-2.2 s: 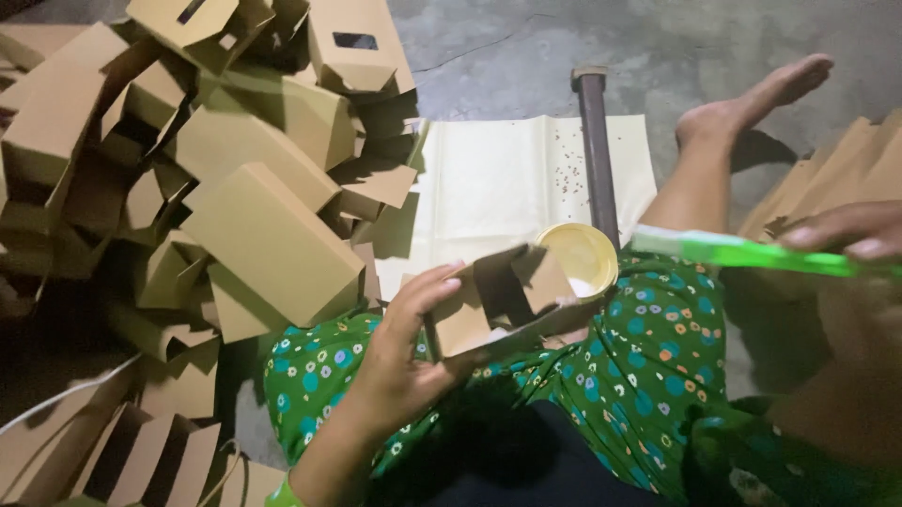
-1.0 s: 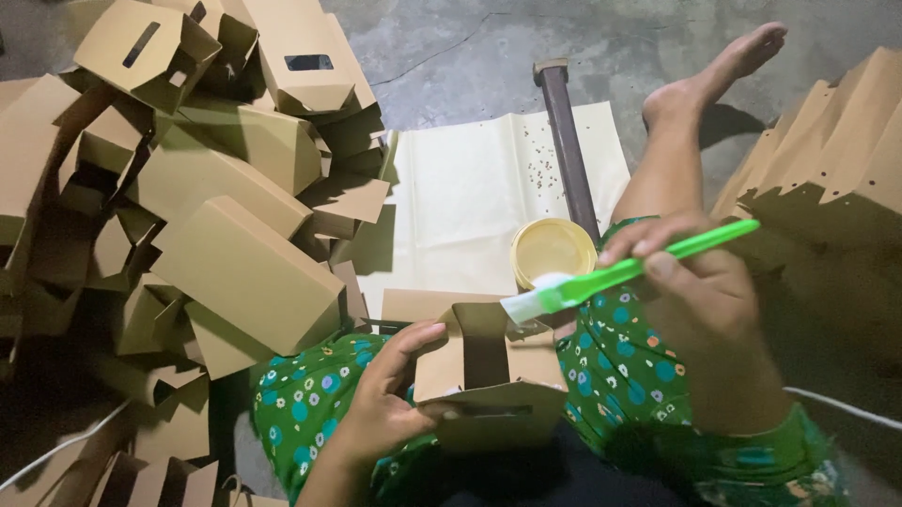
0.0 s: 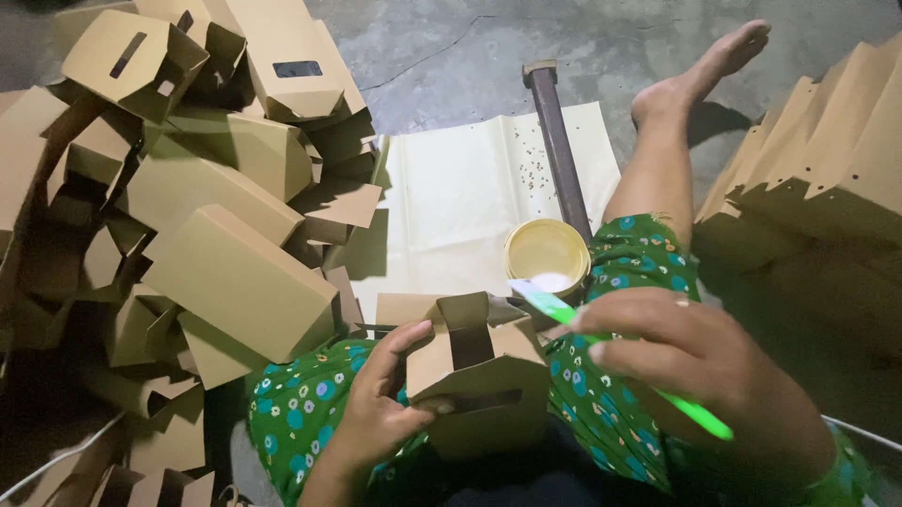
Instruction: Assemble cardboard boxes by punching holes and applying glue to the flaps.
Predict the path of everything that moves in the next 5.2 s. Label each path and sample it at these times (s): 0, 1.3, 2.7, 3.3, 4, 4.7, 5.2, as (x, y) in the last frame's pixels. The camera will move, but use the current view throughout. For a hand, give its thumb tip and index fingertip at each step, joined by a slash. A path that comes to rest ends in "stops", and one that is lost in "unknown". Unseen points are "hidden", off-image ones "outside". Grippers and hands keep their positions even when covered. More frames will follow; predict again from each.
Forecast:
green glue brush: (620, 358) (609, 312) (651, 213) (576, 244) (573, 248) (598, 234) (590, 251)
brown cardboard window box: (479, 377) (512, 372) (394, 259) (408, 268) (412, 262) (405, 246) (406, 232)
brown cardboard window box: (409, 308) (409, 308) (409, 308) (409, 308) (409, 308) (435, 264) (444, 250)
left hand: (451, 401)/(430, 327) (511, 381)/(485, 287) (468, 239)/(477, 186) (453, 271)/(469, 226) (421, 325)/(413, 297) (415, 303)/(410, 270) (441, 284)/(433, 231)
right hand: (613, 378)/(592, 351) (587, 322)/(573, 321) (646, 212)/(644, 208) (575, 241)/(570, 239) (571, 246)/(569, 243) (603, 230)/(593, 227) (600, 237)/(594, 238)

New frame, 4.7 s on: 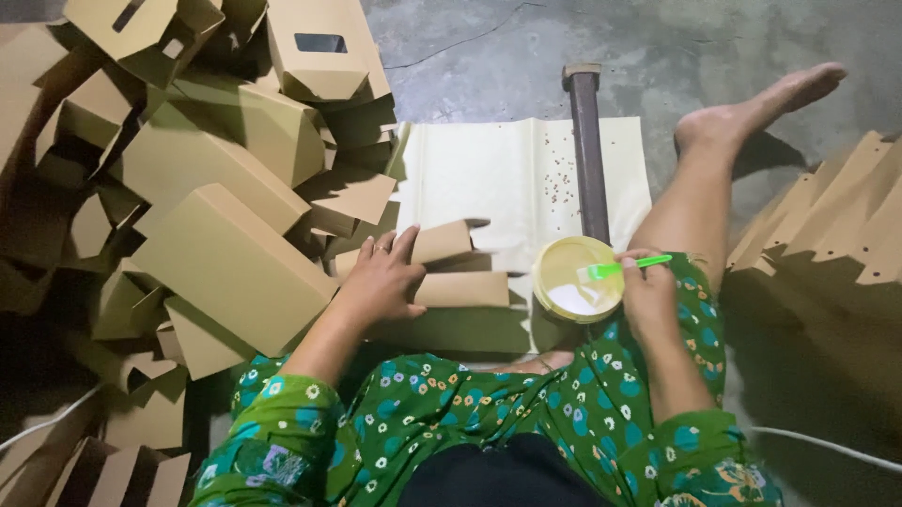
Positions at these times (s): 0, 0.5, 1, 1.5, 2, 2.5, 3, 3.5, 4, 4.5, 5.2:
green glue brush: (623, 266) (612, 285) (592, 289) (605, 278) (587, 275) (614, 282) (796, 347) (637, 395) (728, 380) (737, 366) (640, 448)
brown cardboard window box: (234, 268) (234, 268) (234, 268) (218, 267) (237, 280) (451, 393) (519, 435) (547, 453) (525, 439) (508, 434) (506, 430)
brown cardboard window box: (451, 296) (463, 268) stops
yellow glue tub: (578, 279) (575, 299) (567, 300) (574, 299) stops
left hand: (420, 314)/(418, 277) (449, 296)/(448, 239) (241, 307)/(221, 272) (303, 318)/(325, 303) (216, 380)/(190, 377) (424, 387)/(422, 353) (499, 480)/(487, 382) outside/(515, 407) (501, 503)/(492, 389) (479, 496)/(462, 386) (483, 491)/(458, 386)
right hand: (629, 262)/(618, 258) (626, 273)/(620, 272) (594, 291)/(590, 275) (603, 271)/(605, 267) (587, 286)/(589, 281) (620, 282)/(619, 277) outside/(891, 335) (644, 389)/(616, 388) (735, 381)/(700, 360) (750, 363)/(728, 351) (600, 457)/(620, 440)

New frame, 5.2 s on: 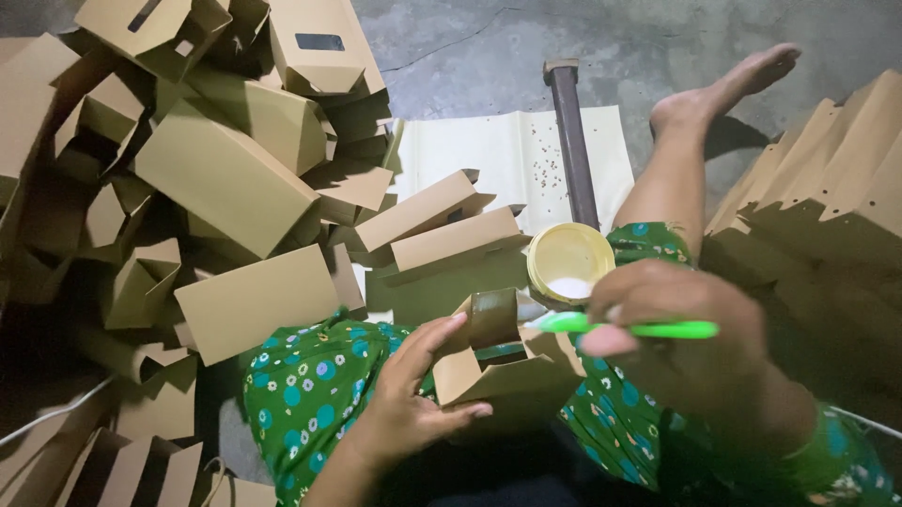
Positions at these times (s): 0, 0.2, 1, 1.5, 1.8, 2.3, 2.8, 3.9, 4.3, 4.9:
green glue brush: (623, 328) (643, 304) (579, 322) (516, 308) (536, 306) (640, 266) (607, 336) (625, 381) (613, 381) (670, 345)
brown cardboard window box: (507, 369) (518, 375) (518, 378) (505, 382) (501, 381) (503, 371) (502, 372) (502, 377) (495, 375) (491, 377)
left hand: (489, 413)/(462, 320) (494, 409)/(476, 316) (500, 406)/(487, 313) (499, 381)/(489, 309) (502, 379)/(495, 308) (490, 378)/(489, 308) (485, 391)/(482, 312) (469, 411)/(467, 323) (460, 405)/(461, 326) (455, 405)/(453, 325)
right hand: (589, 339)/(605, 326) (620, 314)/(643, 292) (545, 339)/(571, 314) (508, 324)/(513, 293) (525, 311)/(530, 320) (658, 266)/(657, 252) (590, 348)/(592, 332) (601, 393)/(616, 372) (586, 393)/(607, 377) (658, 368)/(663, 344)

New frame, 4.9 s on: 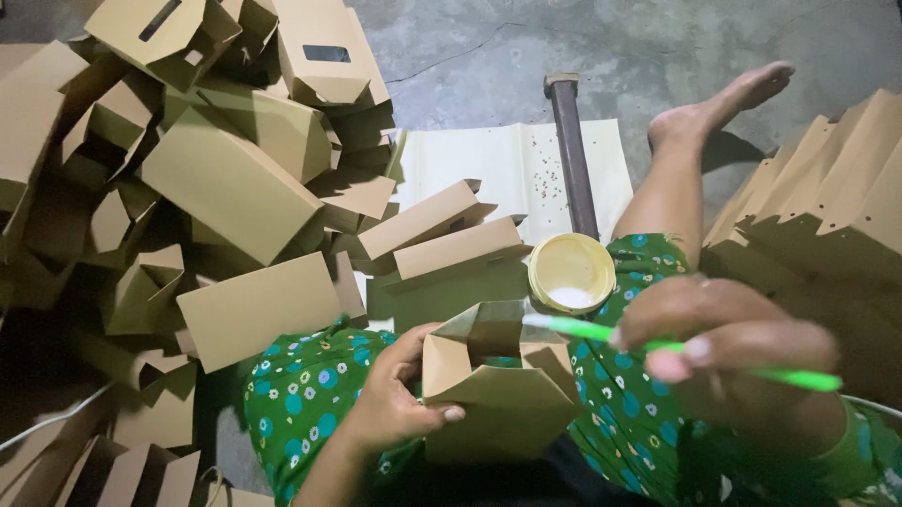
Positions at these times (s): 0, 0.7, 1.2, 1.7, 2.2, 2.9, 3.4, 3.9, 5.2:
green glue brush: (679, 351) (701, 296) (598, 338) (582, 329) (592, 331) (622, 289) (597, 321) (573, 389) (532, 382)
brown cardboard window box: (498, 383) (419, 304) (380, 294) (376, 294) (385, 296) (380, 300) (362, 299) (372, 306) (369, 305)
left hand: (462, 411)/(459, 331) (444, 361)/(461, 362) (469, 373)/(469, 381) (460, 384)/(463, 387) (458, 405)/(451, 394) (465, 380)/(446, 392) (448, 383)/(455, 385) (429, 383)/(427, 401) (436, 387)/(436, 381)
right hand: (668, 374)/(673, 350) (744, 305)/(752, 281) (580, 355)/(596, 340) (565, 341)/(577, 328) (559, 340)/(564, 323) (653, 270)/(648, 268) (578, 329)/(581, 313) (545, 405)/(555, 392) (506, 397)/(529, 402)

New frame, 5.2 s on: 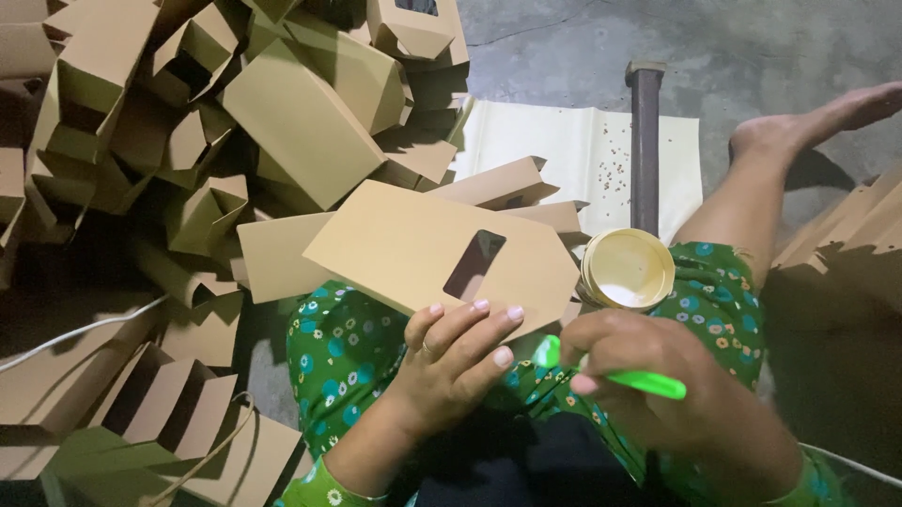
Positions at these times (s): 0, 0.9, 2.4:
green glue brush: (609, 370) (608, 367) (659, 254)
brown cardboard window box: (444, 263) (438, 258) (465, 139)
left hand: (497, 357)/(504, 351) (505, 356)/(515, 352) (539, 131)/(589, 66)
right hand: (580, 381)/(599, 390) (578, 379)/(586, 374) (659, 229)/(656, 229)

